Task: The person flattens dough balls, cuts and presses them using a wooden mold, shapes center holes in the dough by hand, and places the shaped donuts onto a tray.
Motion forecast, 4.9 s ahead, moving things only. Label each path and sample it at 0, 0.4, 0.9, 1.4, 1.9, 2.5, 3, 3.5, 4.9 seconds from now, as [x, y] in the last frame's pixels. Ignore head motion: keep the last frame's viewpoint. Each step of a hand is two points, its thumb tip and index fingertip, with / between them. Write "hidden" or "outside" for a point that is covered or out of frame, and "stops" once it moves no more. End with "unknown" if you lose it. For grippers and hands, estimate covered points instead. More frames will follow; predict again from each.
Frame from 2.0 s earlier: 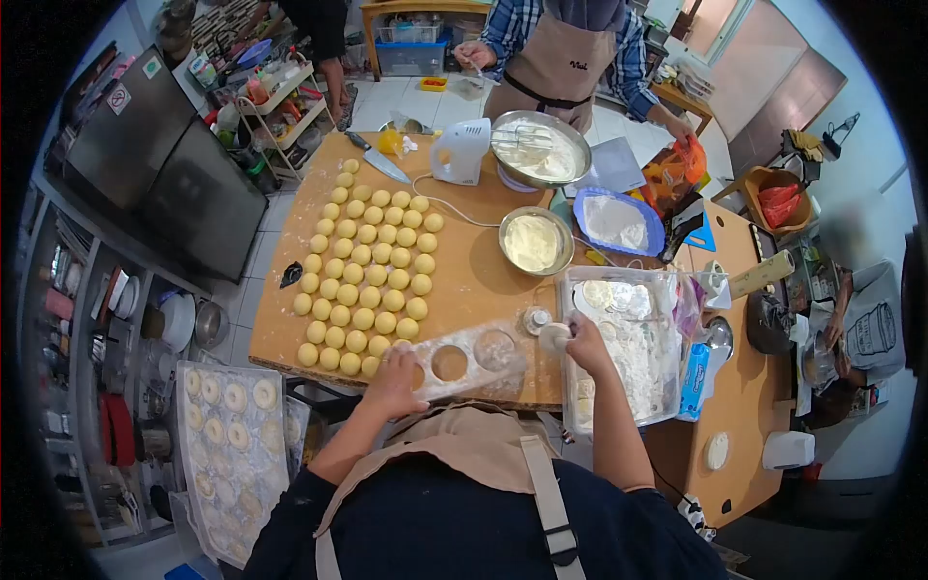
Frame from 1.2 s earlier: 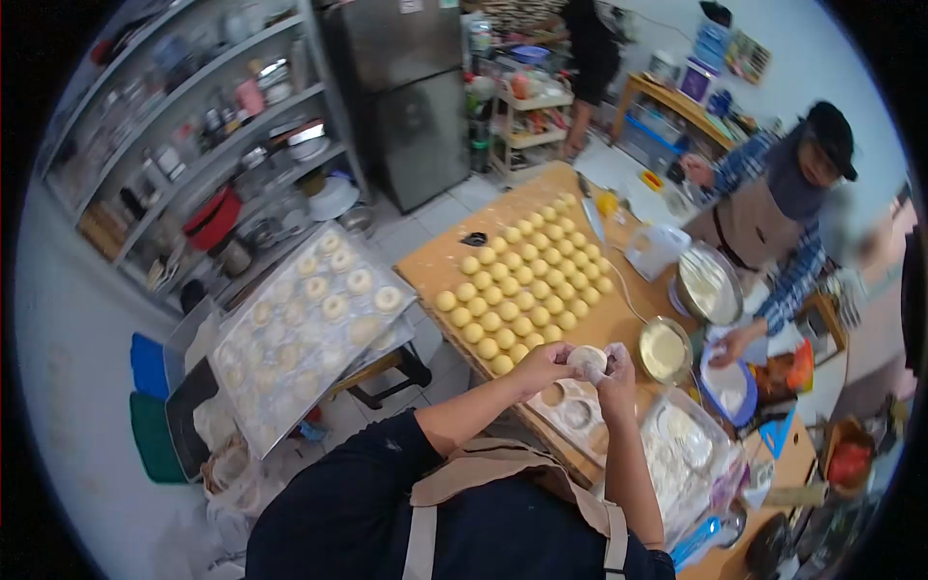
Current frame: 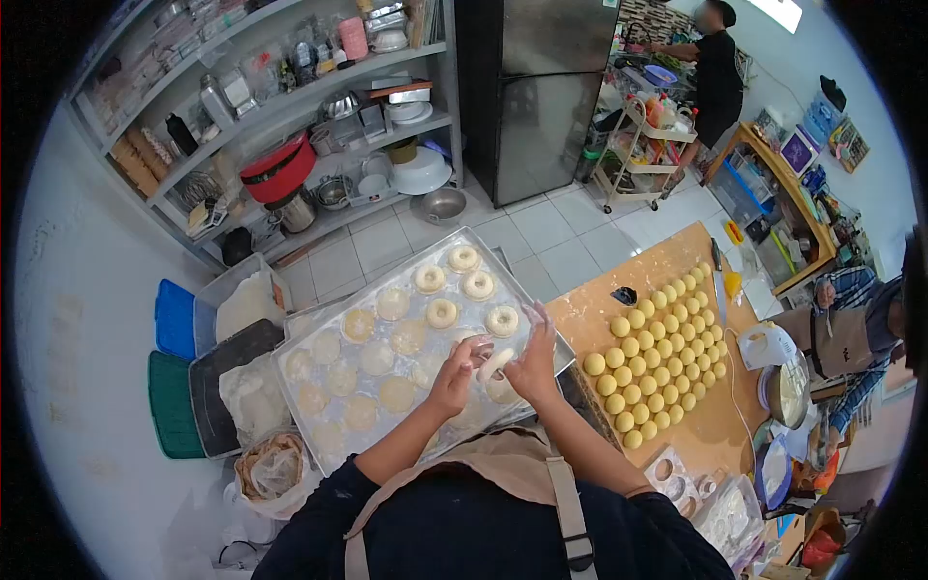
ring-shaped dough piece: [496, 364] [500, 370] [501, 363] [497, 373] [509, 366] [515, 366] [504, 373] [507, 359] [506, 382]
left hand: [465, 361]/[482, 336] [468, 355]/[496, 335] [466, 339]/[494, 350] [468, 334]/[491, 345] [474, 335]/[502, 348] [480, 330]/[510, 345] [488, 325]/[508, 348] [474, 329]/[505, 342] [488, 357]/[497, 364]
right hand: [495, 362]/[525, 311] [505, 370]/[525, 313] [500, 365]/[501, 345] [503, 343]/[502, 336] [521, 338]/[512, 335] [526, 336]/[517, 335] [512, 351]/[505, 343] [519, 350]/[517, 336] [504, 363]/[516, 361]

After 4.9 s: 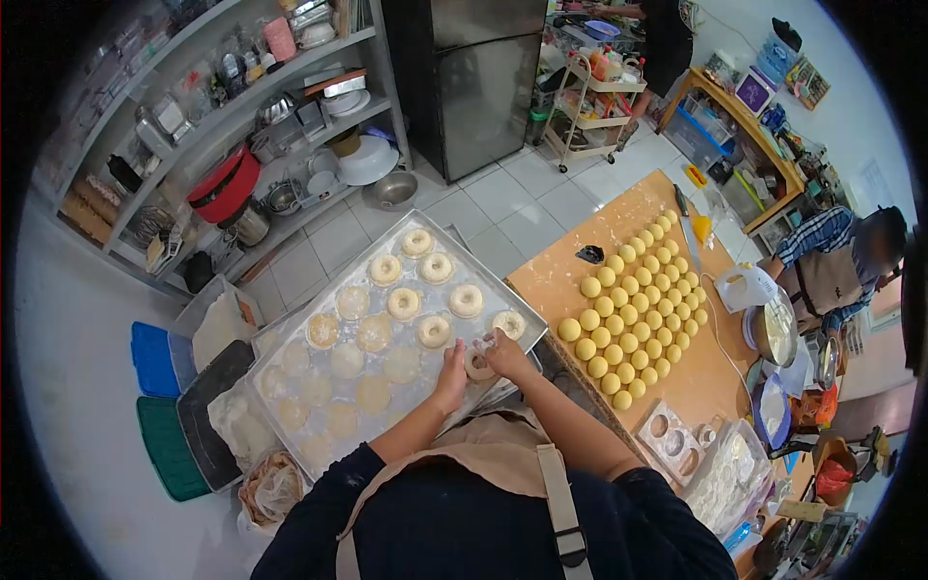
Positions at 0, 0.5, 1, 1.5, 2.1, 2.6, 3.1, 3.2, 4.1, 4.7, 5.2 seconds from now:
left hand: [456, 341]/[468, 346] [479, 382]/[475, 354] [472, 386]/[477, 369] [472, 386]/[475, 369] [476, 394]/[463, 348] [431, 377]/[421, 344] [525, 369]/[524, 310] [576, 374]/[590, 324] [700, 441]/[733, 412] [687, 421]/[723, 398] [664, 427]/[699, 401]
right hand: [475, 344]/[488, 340] [502, 352]/[495, 341] [492, 366]/[487, 362] [495, 366]/[487, 360] [490, 355]/[481, 337] [497, 357]/[493, 328] [649, 395]/[670, 369] [699, 422]/[719, 409] [703, 535]/[709, 530] [710, 538]/[716, 532] [726, 526]/[726, 522]

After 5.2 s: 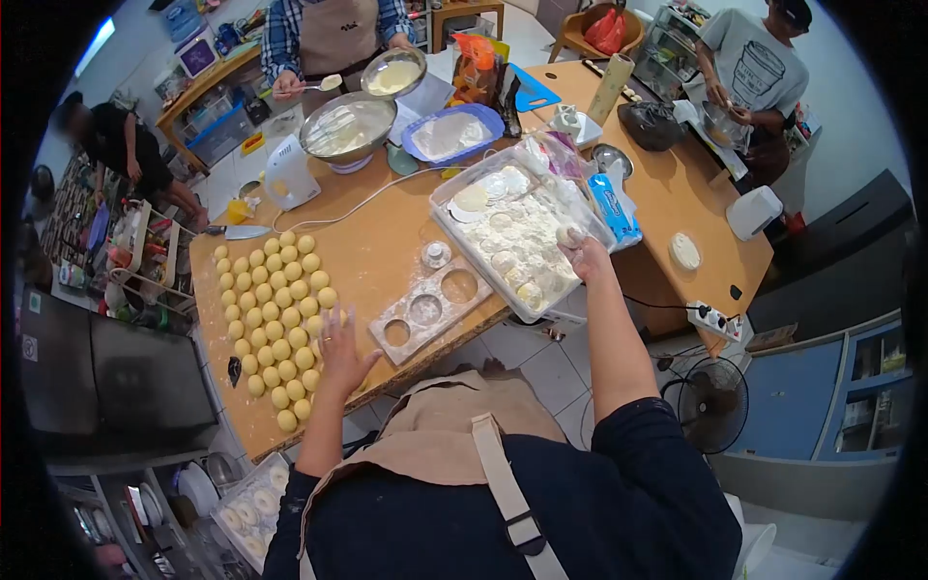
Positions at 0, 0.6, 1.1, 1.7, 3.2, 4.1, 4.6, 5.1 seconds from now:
floured dough piece: [571, 241] [435, 283] [421, 310] stops
small round dough press: [435, 255] [435, 255] [433, 257] [429, 256] [419, 304] [424, 291] [419, 308] [421, 297]
left hand: [377, 355]/[350, 308] [416, 363]/[393, 317] [412, 359]/[393, 315] [410, 359]/[392, 313] [403, 351]/[393, 309] stops
right hand: [571, 229]/[568, 225] [444, 295]/[434, 285] [445, 256]/[433, 248] [443, 257]/[431, 240] [427, 306]/[418, 304] [433, 289]/[424, 286] [427, 306]/[421, 304] [431, 296]/[421, 291]

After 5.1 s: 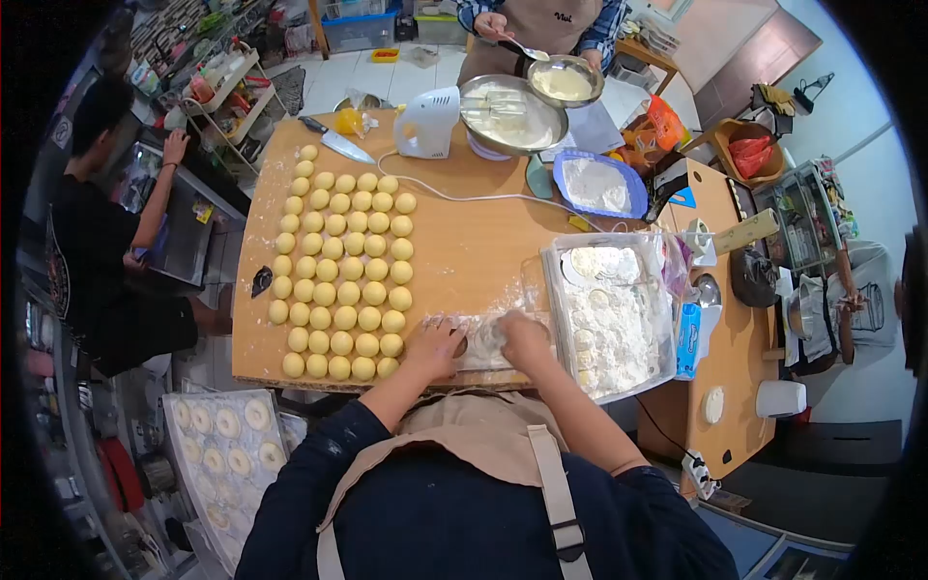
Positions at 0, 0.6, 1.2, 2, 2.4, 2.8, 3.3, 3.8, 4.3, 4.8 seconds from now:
small round dough press: [497, 332] [488, 339] [496, 322] [489, 339] [504, 328] [491, 338] [509, 321] [491, 337] [515, 297] [518, 297]
right hand: [510, 341]/[503, 330] [499, 344]/[493, 339] [510, 330]/[503, 319] [499, 345]/[492, 340] [520, 338]/[512, 324] [502, 346]/[494, 339] [524, 328]/[515, 319] [503, 344]/[493, 338] [521, 300]/[515, 292] [504, 350]/[497, 339]

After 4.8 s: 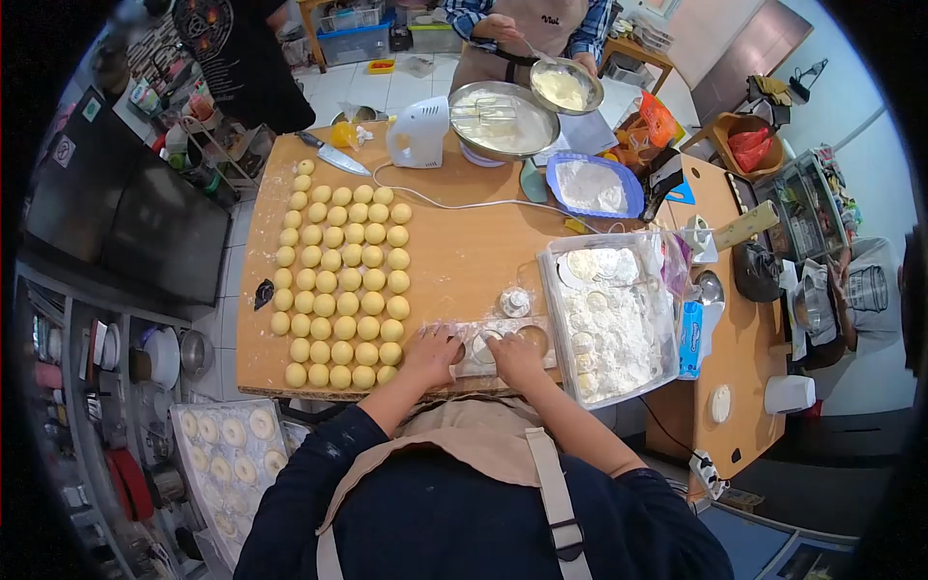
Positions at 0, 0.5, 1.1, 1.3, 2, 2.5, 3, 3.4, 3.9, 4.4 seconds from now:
floured dough piece: [486, 347] [487, 347] [491, 347] [484, 348] [570, 324] [538, 317] [527, 304] [530, 313] [543, 318] [459, 339]
three-hole wooden mold: [487, 347] [487, 346] [433, 305] [399, 312] [472, 357] [488, 345] stops
left hand: [451, 382]/[460, 332] [456, 380]/[466, 332] [410, 374]/[378, 319] [379, 389]/[342, 334] [441, 405]/[441, 354] [540, 331]/[528, 305] [520, 310]/[502, 295] [512, 309]/[508, 287] [515, 324]/[521, 291] [408, 332]/[439, 316]
right hand: [501, 355]/[493, 345] [506, 349]/[498, 336] [516, 343]/[513, 333] [499, 348]/[497, 337] [574, 330]/[573, 314] [540, 326]/[536, 306] [533, 310]/[545, 289] [527, 310]/[543, 262] [537, 311]/[559, 256] [469, 344]/[456, 306]

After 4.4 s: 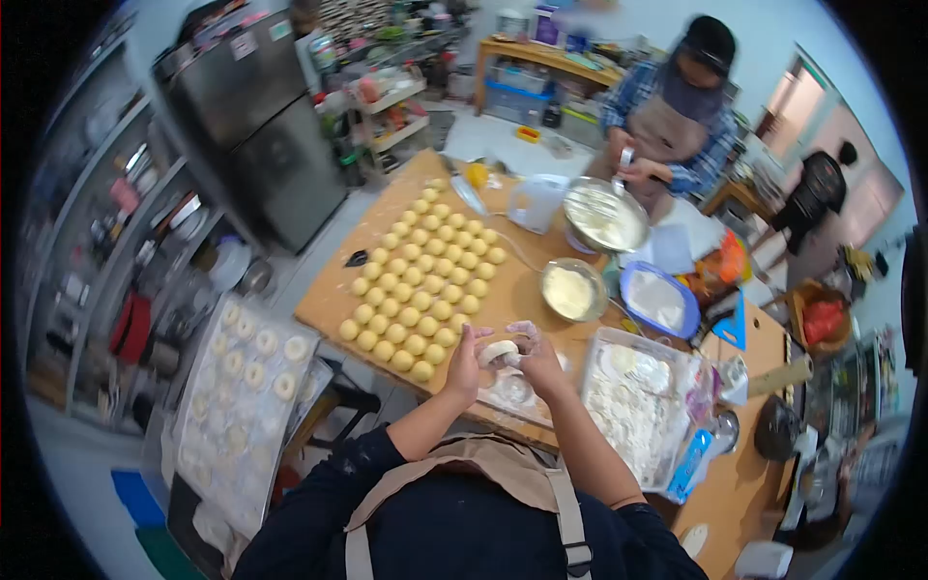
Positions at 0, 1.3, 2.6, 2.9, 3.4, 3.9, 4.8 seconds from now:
floured dough piece: [499, 352] [201, 376] [194, 380] [203, 379] [208, 383] [207, 376] [195, 373]
left hand: [465, 326]/[493, 331] [183, 387]/[195, 371] [179, 380]/[194, 374] [182, 374]/[198, 370] [184, 383]/[200, 377] [187, 374]/[207, 378] [207, 387]/[199, 379]
right hand: [504, 361]/[509, 329] [201, 352]/[207, 349] [198, 366]/[190, 363] [206, 364]/[201, 363] [210, 373]/[208, 365] [202, 367]/[208, 364] [213, 371]/[201, 367]

